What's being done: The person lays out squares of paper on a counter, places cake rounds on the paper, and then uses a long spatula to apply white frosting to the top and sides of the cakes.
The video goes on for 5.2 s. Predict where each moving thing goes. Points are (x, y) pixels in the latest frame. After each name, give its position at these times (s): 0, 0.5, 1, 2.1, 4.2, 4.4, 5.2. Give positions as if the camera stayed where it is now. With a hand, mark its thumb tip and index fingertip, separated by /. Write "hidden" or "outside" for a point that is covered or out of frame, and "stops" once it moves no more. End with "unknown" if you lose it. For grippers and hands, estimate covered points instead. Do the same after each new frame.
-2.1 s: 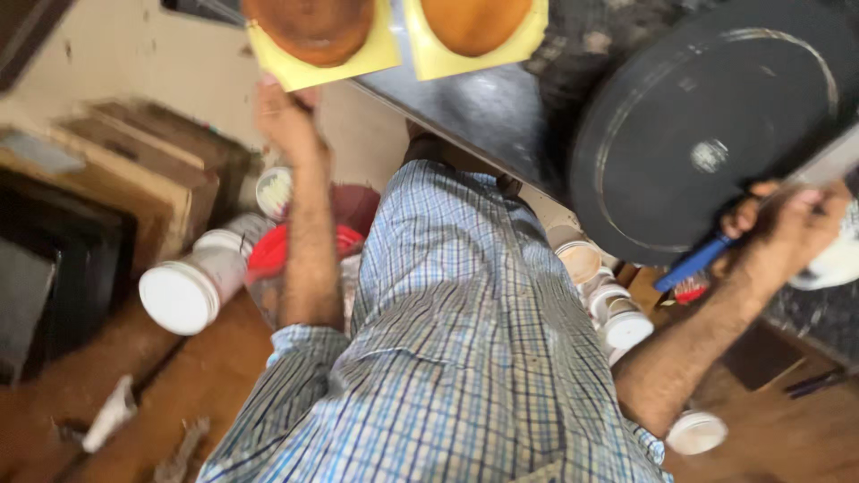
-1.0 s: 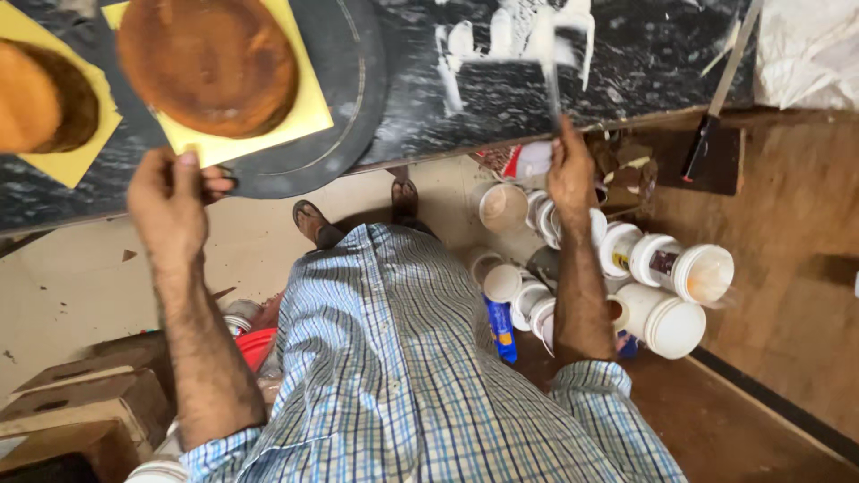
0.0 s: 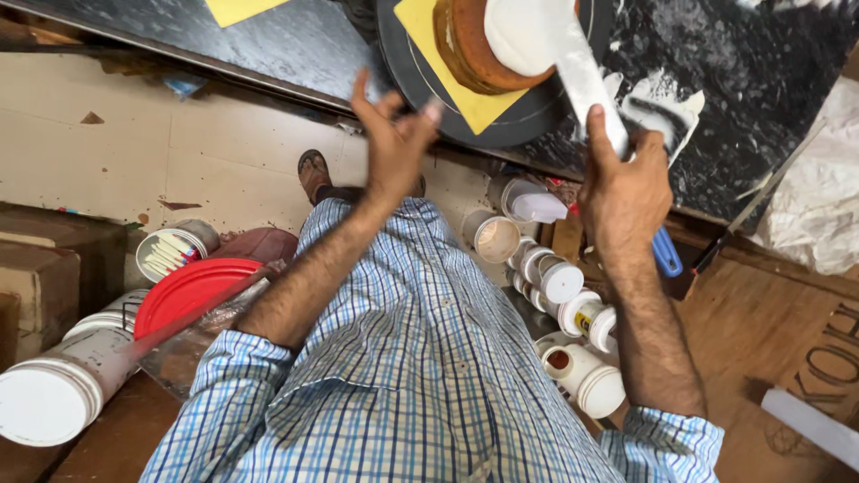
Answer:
long spatula with blue handle: (607, 127) (579, 129) (554, 105) (513, 117) (742, 165) (684, 205) (683, 172)
dark brown cake round on yellow square: (497, 40) (512, 51) (520, 27) (496, 31) hidden hidden (482, 23)
left hand: (430, 108)/(370, 69) (460, 144)/(436, 126) (446, 120)/(426, 101) (434, 95)/(419, 61) unknown
right hand: (587, 157)/(588, 116) (569, 182)/(584, 140) (557, 160)/(567, 117) (509, 167)/(528, 117) (735, 196)/(751, 181) (673, 221)/(693, 208) (623, 194)/(652, 170)

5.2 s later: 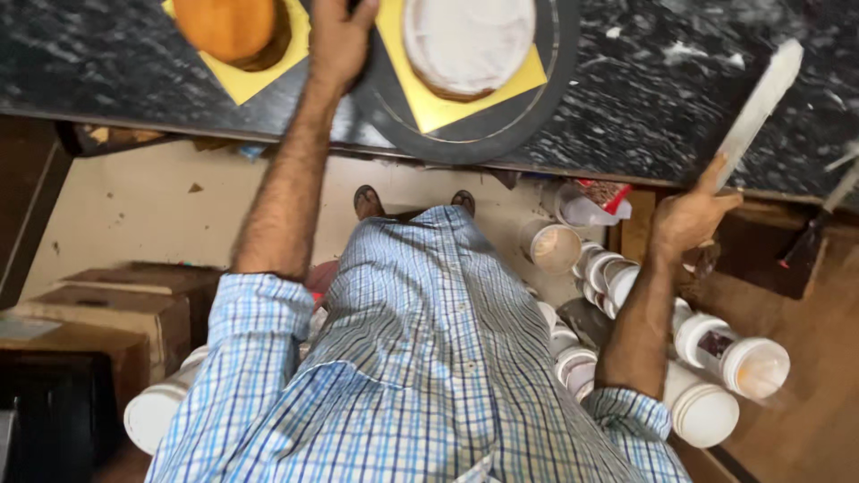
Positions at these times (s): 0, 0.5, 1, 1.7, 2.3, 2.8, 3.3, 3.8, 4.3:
long spatula with blue handle: (732, 150) (595, 186) (539, 67) (553, 117) (479, 115) outside (543, 3) (665, 72) (516, 33)
round dark cake turntable: (460, 56) (455, 48) (461, 42) (457, 53) (457, 40) (488, 19) (464, 26) (452, 34) (452, 24)
dark brown cake round on yellow square: (464, 43) (472, 33) (475, 23) (476, 34) (471, 15) outside outside (468, 12) (403, 31)
left hand: (374, 0)/outside (369, 45)/(335, 25) outside (414, 117)/(398, 106) (414, 95)/(397, 91) (475, 109)/(457, 96) (407, 65)/(365, 55) (393, 60)/(375, 53) (347, 111)/(343, 102)
right hand: (663, 185)/(692, 154) (596, 207)/(596, 207) (559, 120)/(560, 74) (567, 175)/(560, 137) (502, 164)/(493, 124) outside (588, 10)/(526, 4) (651, 120)/(645, 88) (524, 46)/(506, 58)

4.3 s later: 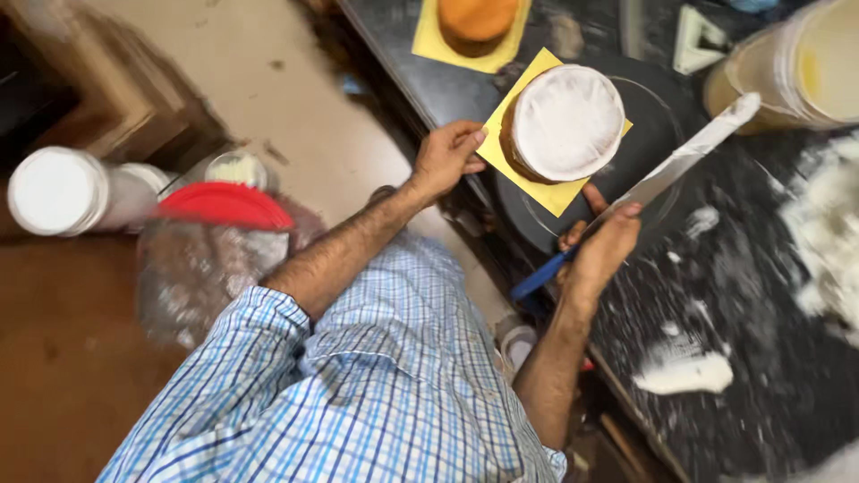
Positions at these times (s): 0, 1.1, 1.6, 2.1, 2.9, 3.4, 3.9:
long spatula with blue handle: (638, 199) (652, 199) (658, 158) (628, 437) (665, 405) (613, 346) (608, 324)
dark brown cake round on yellow square: (561, 127) outside stops
golden orange cake round on yellow square: (472, 20) (472, 20) outside (442, 0) (619, 137) (597, 148) (600, 139)
right hand: (637, 211)/(614, 207) (639, 206)/(623, 222) (628, 148)/(635, 167) (615, 416)/(643, 431) (641, 409)/(669, 422) (595, 368)/(621, 362) (571, 343)/(609, 343)

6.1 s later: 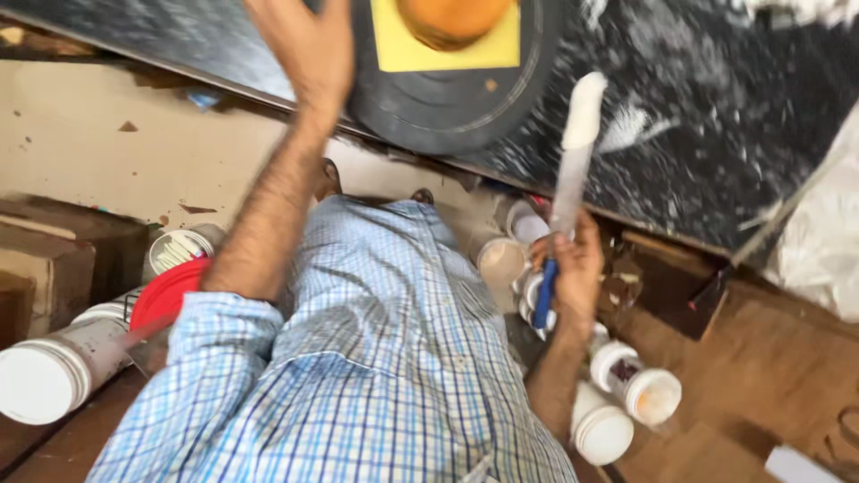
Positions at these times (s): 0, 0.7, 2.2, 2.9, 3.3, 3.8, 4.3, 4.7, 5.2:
long spatula with blue handle: (566, 201) (506, 73) (503, 131) (506, 96) (550, 139) (489, 114) outside outside outside
round dark cake turntable: (450, 40) (434, 19) (437, 50) (433, 38) (436, 38) (443, 43) (443, 25) (446, 20) (431, 10)
golden orange cake round on yellow square: (450, 19) outside (441, 42) (457, 41) (460, 41) (475, 31) (456, 2) outside outside
left hand: (357, 1)/outside (384, 21)/outside (346, 71)/(310, 34) (372, 92)/(366, 83) (366, 70)/(357, 68) (439, 180)/(428, 149) (418, 114)/(415, 105) (425, 103)/(410, 77) (368, 42)/(329, 34)
right hand: (554, 231)/(572, 201) (506, 127)/(501, 76) (502, 176)/(497, 126) (511, 156)/(524, 106) (544, 186)/(536, 137) (479, 184)/(490, 138) (591, 35)/outside outside outside

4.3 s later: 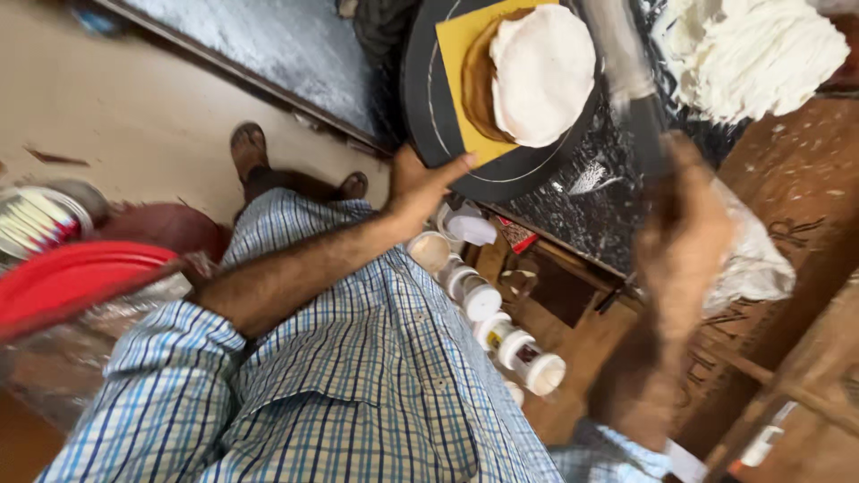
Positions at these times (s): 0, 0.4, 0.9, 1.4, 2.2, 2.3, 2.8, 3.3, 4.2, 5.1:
long spatula with blue handle: (644, 121) (627, 48) (629, 120) (670, 238) (560, 140) (545, 168) (563, 185) (592, 146) (533, 176) (633, 133)
golden orange cake round on yellow square: (526, 76) (531, 71) (540, 60) (529, 94) (506, 84) (506, 80) (513, 100) (527, 81) (501, 90) (535, 93)
left hand: (469, 162)/(458, 148) (477, 153)/(458, 121) (440, 88)/(391, 61) (444, 128)/(422, 107) (430, 13)/(425, 22) (431, 4)/(427, 10) (417, 101)/(408, 83) (418, 79)/(403, 81) (452, 196)/(432, 181) (466, 179)/(464, 162)
right hand: (667, 171)/(671, 132) (671, 75)/(665, 58) (659, 143)/(634, 120) (678, 258)/(650, 223) (559, 186)/(568, 152) (544, 210)/(550, 177) (553, 229)/(566, 199) (568, 189)/(591, 158) (518, 227)/(538, 193) (685, 163)/(638, 138)

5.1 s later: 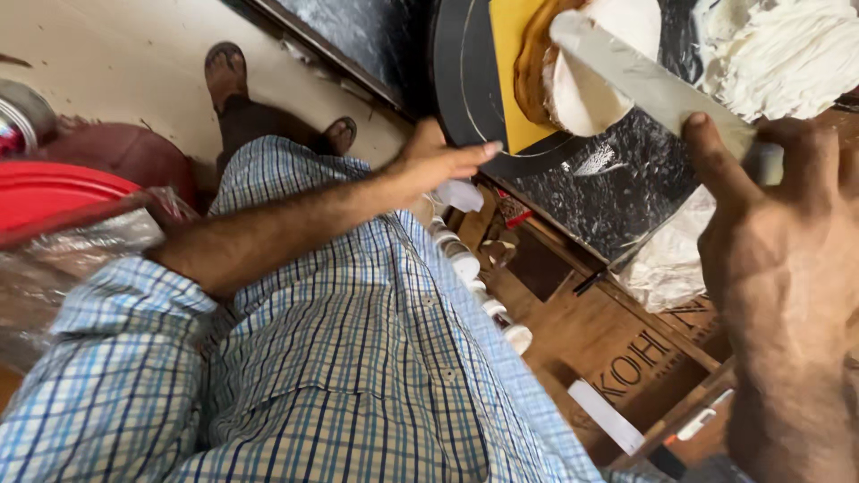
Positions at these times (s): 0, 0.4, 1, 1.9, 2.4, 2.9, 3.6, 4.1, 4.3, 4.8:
long spatula with blue handle: (711, 127) (673, 143) (691, 205) (592, 211) (600, 269) (504, 160) (538, 146) (594, 224) (574, 204) (566, 211)
round dark cake turntable: (540, 60) (536, 65) (547, 53) outside outside hidden hidden hidden hidden hidden
golden orange cake round on yellow square: (588, 60) (572, 65) (594, 45) outside outside hidden hidden hidden hidden hidden
left hand: (495, 148)/(490, 128) (383, 9)/(398, 9) (470, 61)/(461, 51) outside outside unknown
right hand: (763, 172)/(718, 135) (707, 185)/(671, 147) (731, 269)/(698, 221) (555, 245)/(583, 234) (579, 282)/(590, 276) (487, 208)/(486, 197) (533, 195)/(531, 191) (547, 244)/(579, 234) (523, 237)/(559, 220) (543, 243)/(553, 228)

